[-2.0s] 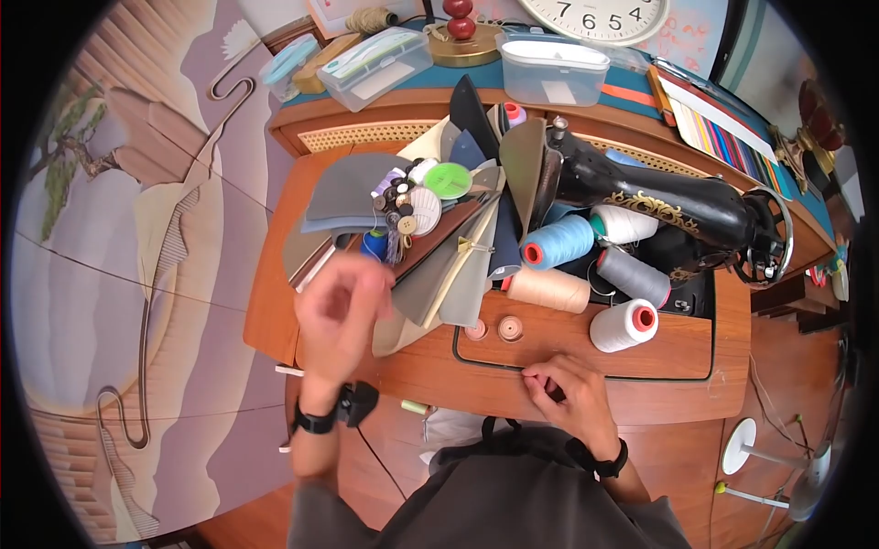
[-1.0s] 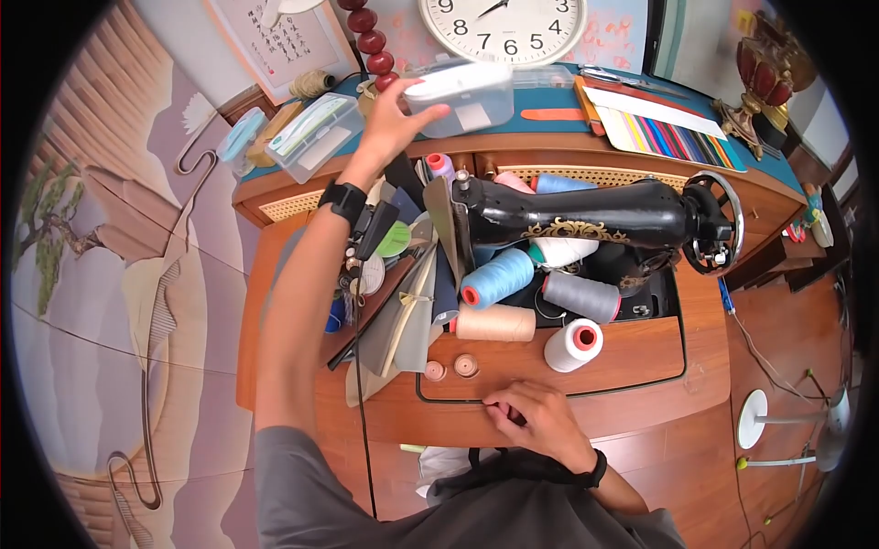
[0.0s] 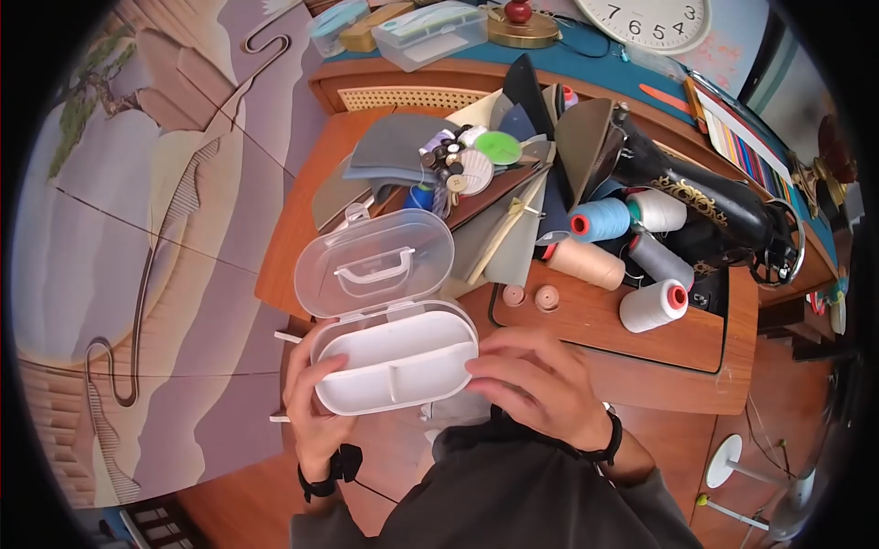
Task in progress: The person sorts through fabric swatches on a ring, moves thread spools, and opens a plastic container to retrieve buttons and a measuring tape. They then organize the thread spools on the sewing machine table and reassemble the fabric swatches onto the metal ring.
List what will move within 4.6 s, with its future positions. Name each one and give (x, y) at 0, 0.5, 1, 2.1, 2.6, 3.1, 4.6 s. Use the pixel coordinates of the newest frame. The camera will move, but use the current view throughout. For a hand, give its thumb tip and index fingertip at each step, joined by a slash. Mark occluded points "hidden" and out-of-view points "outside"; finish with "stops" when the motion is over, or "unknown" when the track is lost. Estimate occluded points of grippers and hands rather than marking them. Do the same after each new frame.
clear plastic box with hinged lid: (387, 323) (322, 295) (342, 275) (341, 275) (338, 286) (347, 277) (347, 277)
white divided tray: (396, 361) (523, 371) (608, 340) (572, 324) stops
left hand: (367, 382)/(345, 357) (322, 352)/(291, 328) (332, 327)/(303, 301) (347, 328)/(304, 295) (344, 339)/(309, 322) (352, 329)/(314, 309) (357, 327)/(327, 290)
right hand: (478, 384)/(472, 361) (573, 405)/(577, 403) (631, 385)/(630, 372) (465, 186)/(441, 168) (458, 162)/(454, 150) (362, 301)/(346, 280) (395, 178)/(387, 167)

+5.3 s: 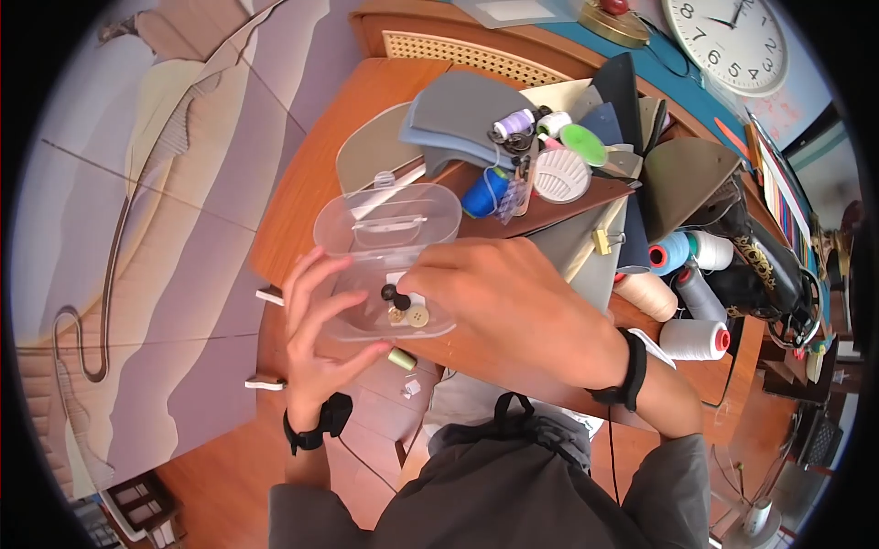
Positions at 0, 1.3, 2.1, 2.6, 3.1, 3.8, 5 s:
left hand: (388, 340)/(365, 295) (492, 140)/(500, 126) (404, 302)/(412, 280) (406, 309)/(414, 275) (408, 308)/(409, 271) (500, 159)/(507, 147) (513, 159)/(519, 146)
right hand: (451, 298)/(421, 279) (448, 327)/(440, 299) (525, 148)/(518, 131) (526, 135)/(521, 121) (465, 246)/(463, 237) (534, 174)/(538, 169) (557, 135)/(557, 128)

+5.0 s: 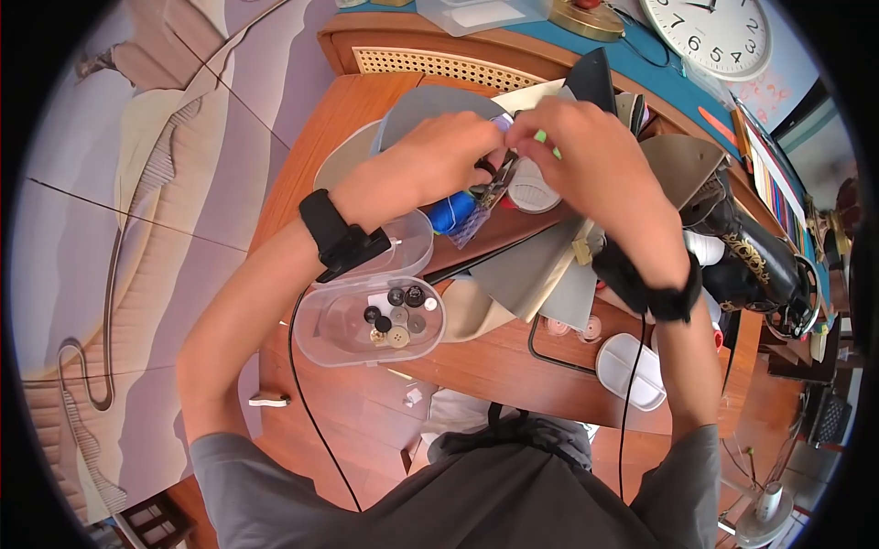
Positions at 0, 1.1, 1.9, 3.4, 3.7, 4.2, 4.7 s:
black button: hidden hidden hidden hidden hidden (491, 85) (413, 152)
left hand: (485, 172)/(490, 158) (363, 209)/(373, 198) (372, 331)/(378, 313) (373, 260)/(382, 236) (429, 212)/(441, 199) (439, 160)/(448, 129) (414, 170)/(425, 134)
right hand: (525, 146)/(525, 138) (515, 143)/(515, 144) (509, 155)/(511, 145) (520, 122)/(522, 111) (515, 122)/(513, 105) (497, 95)/(503, 93) (436, 151)/(424, 160)

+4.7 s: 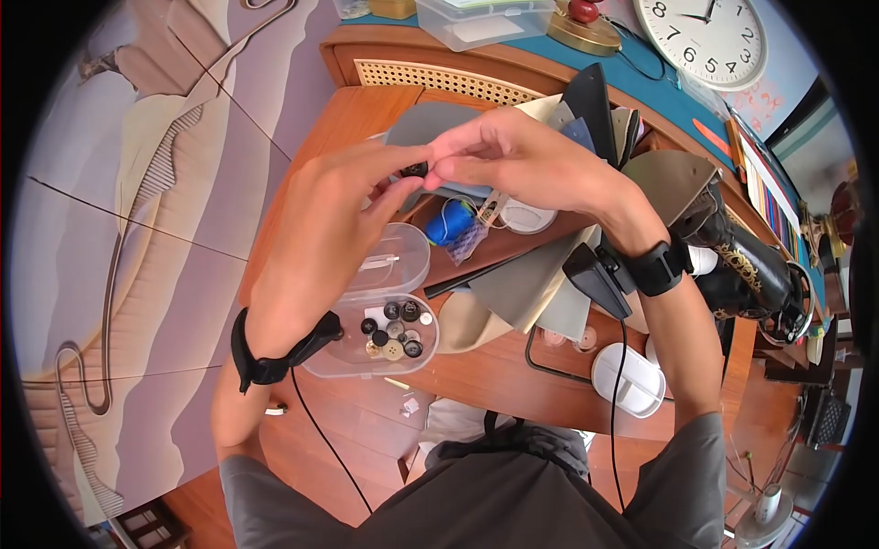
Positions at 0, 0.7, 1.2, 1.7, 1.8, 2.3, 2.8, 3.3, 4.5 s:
clear plastic box with hinged lid: (371, 312) (371, 312) (371, 312) (371, 312) (371, 312) (371, 312) (371, 312) (369, 312) (484, 409)
white divided tray: (629, 380) (629, 380) (629, 380) (629, 380) (629, 380) (629, 380) (629, 380) (629, 380) (647, 396)
cream button: (393, 350) (393, 350) (393, 350) (393, 350) (393, 350) (393, 350) (393, 350) (393, 350) (497, 436)
small tan button: (374, 349) (374, 349) (374, 349) (374, 349) (374, 349) (374, 349) (374, 349) (374, 349) (477, 433)
black button: (379, 338) (379, 338) (379, 338) (379, 338) (379, 338) (379, 338) (379, 338) (379, 338) (485, 416)
large dark button: (409, 310) (409, 310) (409, 310) (409, 310) (409, 310) (409, 310) (409, 310) (409, 310) (524, 408)
small white button: (426, 318) (426, 318) (426, 318) (426, 318) (426, 318) (426, 318) (426, 318) (426, 318) (538, 412)
glossy black button: (413, 349) (413, 349) (413, 349) (413, 349) (413, 349) (413, 349) (413, 349) (413, 349) (516, 437)
dark brown button: (339, 332) (339, 332) (339, 332) (339, 332) (339, 332) (339, 332) (339, 332) (339, 332) (441, 409)
black button: (415, 169) (353, 322) hidden hidden hidden (360, 338) (360, 338) (360, 338) (468, 422)
small purple thread spool: (483, 140) (476, 125) (464, 145) stops
left hand: (416, 188)/(427, 153) (351, 342)/(367, 309) (368, 357)/(380, 329) (358, 365)/(355, 331) (362, 371)/(356, 327) (381, 382)/(347, 287) (382, 386)/(351, 287) (383, 391)/(329, 299) (473, 459)/(435, 404)
right hand: (437, 169)/(425, 177) (488, 141)/(484, 124) (511, 142)/(509, 131) (433, 221)/(422, 206) (399, 296)/(387, 284) (527, 160)/(540, 159) (522, 154)/(522, 151) (426, 222)/(424, 214) (632, 438)/(649, 419)

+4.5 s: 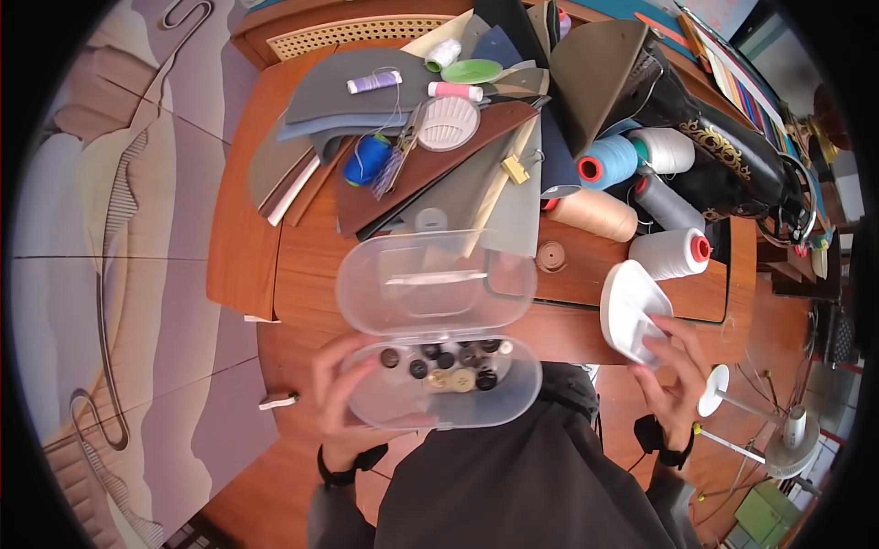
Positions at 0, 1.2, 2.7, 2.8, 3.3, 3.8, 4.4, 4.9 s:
clear plastic box with hinged lid: (439, 351) (499, 333) (454, 310) (460, 309) (460, 309) (461, 309) (460, 309) (448, 306)
white divided tray: (637, 314) (500, 363) (468, 343) (472, 341) (472, 341) (473, 341) (473, 341) (463, 341)
rolled pink measuring tape: (551, 257) hidden (568, 280) (529, 346) (520, 352) (512, 356) (503, 359) (482, 359)
left hand: (439, 410)/(369, 351) (482, 409)/(433, 331) (460, 406)/(394, 318) (471, 404)/(405, 316) (467, 409)/(400, 315) (471, 411)/(401, 317) (467, 408)/(401, 318) (459, 401)/(387, 322)
right hand: (627, 366)/(643, 340) (533, 415)/(524, 375) (576, 295)/(578, 269) (554, 347)/(551, 321) (536, 388)/(527, 351) (529, 382)/(526, 346) (534, 377)/(530, 355) (528, 285)/(537, 265)

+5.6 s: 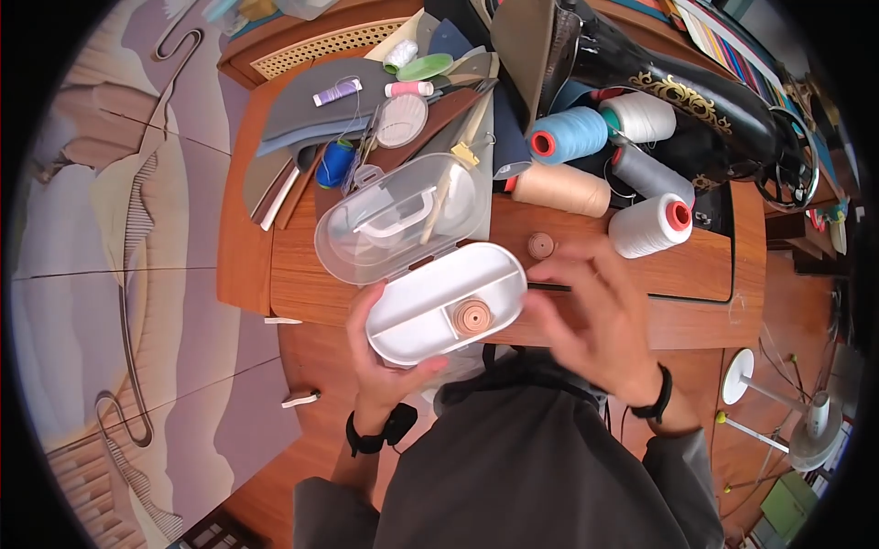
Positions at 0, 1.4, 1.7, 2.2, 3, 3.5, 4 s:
rolled pink measuring tape: (471, 317) (451, 319) (445, 323) (443, 322) hidden hidden hidden
left hand: (449, 365)/(372, 287) (453, 329)/(440, 303) (442, 331)/(426, 303) (440, 331)/(424, 304) (459, 332)/(457, 307) stops
right hand: (534, 298)/(548, 270) (487, 324)/(473, 275) (477, 333)/(467, 285) (498, 331)/(499, 315) (498, 342)/(477, 324) (471, 345)/(466, 319) (503, 342)/(474, 322)

